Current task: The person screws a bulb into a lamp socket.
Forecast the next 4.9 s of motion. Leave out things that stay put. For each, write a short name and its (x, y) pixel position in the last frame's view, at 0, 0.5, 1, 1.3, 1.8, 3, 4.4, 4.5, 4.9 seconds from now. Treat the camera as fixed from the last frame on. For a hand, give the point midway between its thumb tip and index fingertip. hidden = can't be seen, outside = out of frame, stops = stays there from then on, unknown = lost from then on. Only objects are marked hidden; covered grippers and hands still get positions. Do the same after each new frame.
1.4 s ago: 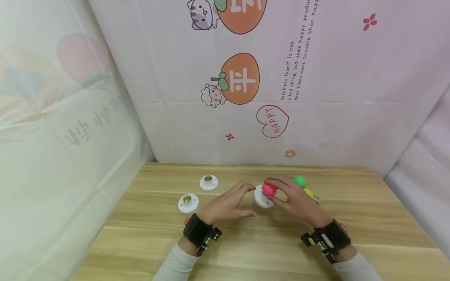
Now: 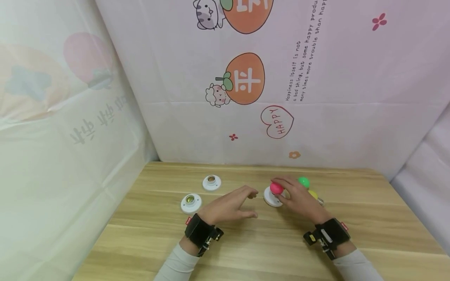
right hand: (278, 189) (277, 189) (278, 189) (278, 188) (285, 190) (302, 193) (312, 196) stops

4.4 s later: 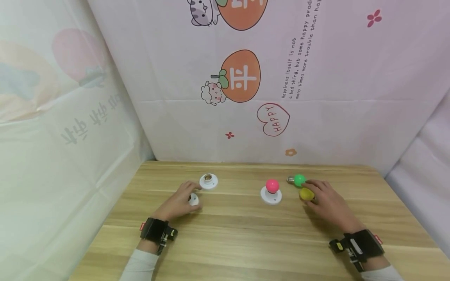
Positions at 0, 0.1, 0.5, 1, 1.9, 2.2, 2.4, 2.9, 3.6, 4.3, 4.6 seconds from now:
white lamp socket: (192, 200) (192, 200) (191, 200) (190, 200) (192, 199) (192, 197) (193, 197) (195, 197) (198, 195) (203, 193) (204, 194)
yellow bulb: (307, 194) (306, 194) (307, 195) (307, 195) (307, 194) (308, 194) (307, 194) (306, 192) (301, 189) (297, 187) (296, 187)
right hand: (309, 193) (309, 194) (309, 195) (310, 194) (309, 194) (310, 193) (310, 193) (306, 192) (302, 189) (298, 188) (295, 187)

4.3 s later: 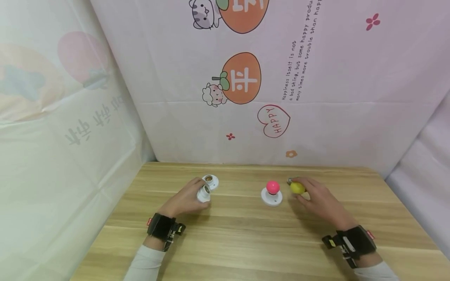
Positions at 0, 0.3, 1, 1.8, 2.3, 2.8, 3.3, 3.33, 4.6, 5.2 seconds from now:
white lamp socket: (204, 194) (205, 194) (211, 193) (218, 191) (222, 191) (226, 190) (229, 191) (229, 191) (235, 191) (237, 191)
yellow bulb: (297, 188) (296, 188) (293, 186) (291, 185) (289, 186) (286, 187) (285, 188) (285, 188) (281, 187) (278, 188)
left hand: (213, 196) (215, 197) (221, 194) (227, 195) (232, 194) (237, 194) (240, 194) (240, 194) (246, 194) (249, 193)
right hand: (298, 189) (295, 188) (293, 187) (292, 187) (290, 188) (287, 188) (287, 188) (287, 188) (282, 189) (279, 188)

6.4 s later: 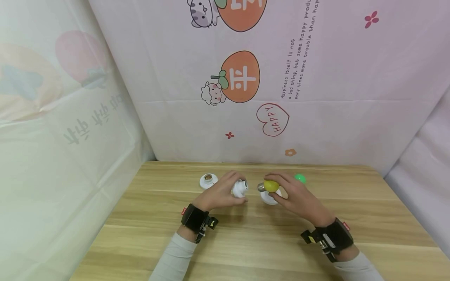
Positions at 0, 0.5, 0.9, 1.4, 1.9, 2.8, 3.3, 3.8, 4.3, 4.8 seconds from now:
white lamp socket: (240, 189) (242, 190) (244, 190) (244, 192) (246, 193) stops
yellow bulb: (271, 186) (268, 187) (268, 187) (266, 188) (265, 189) stops
left hand: (251, 192) (253, 193) (254, 194) (256, 195) (257, 196) stops
right hand: (273, 187) (270, 188) (269, 189) (268, 189) (267, 190) stops

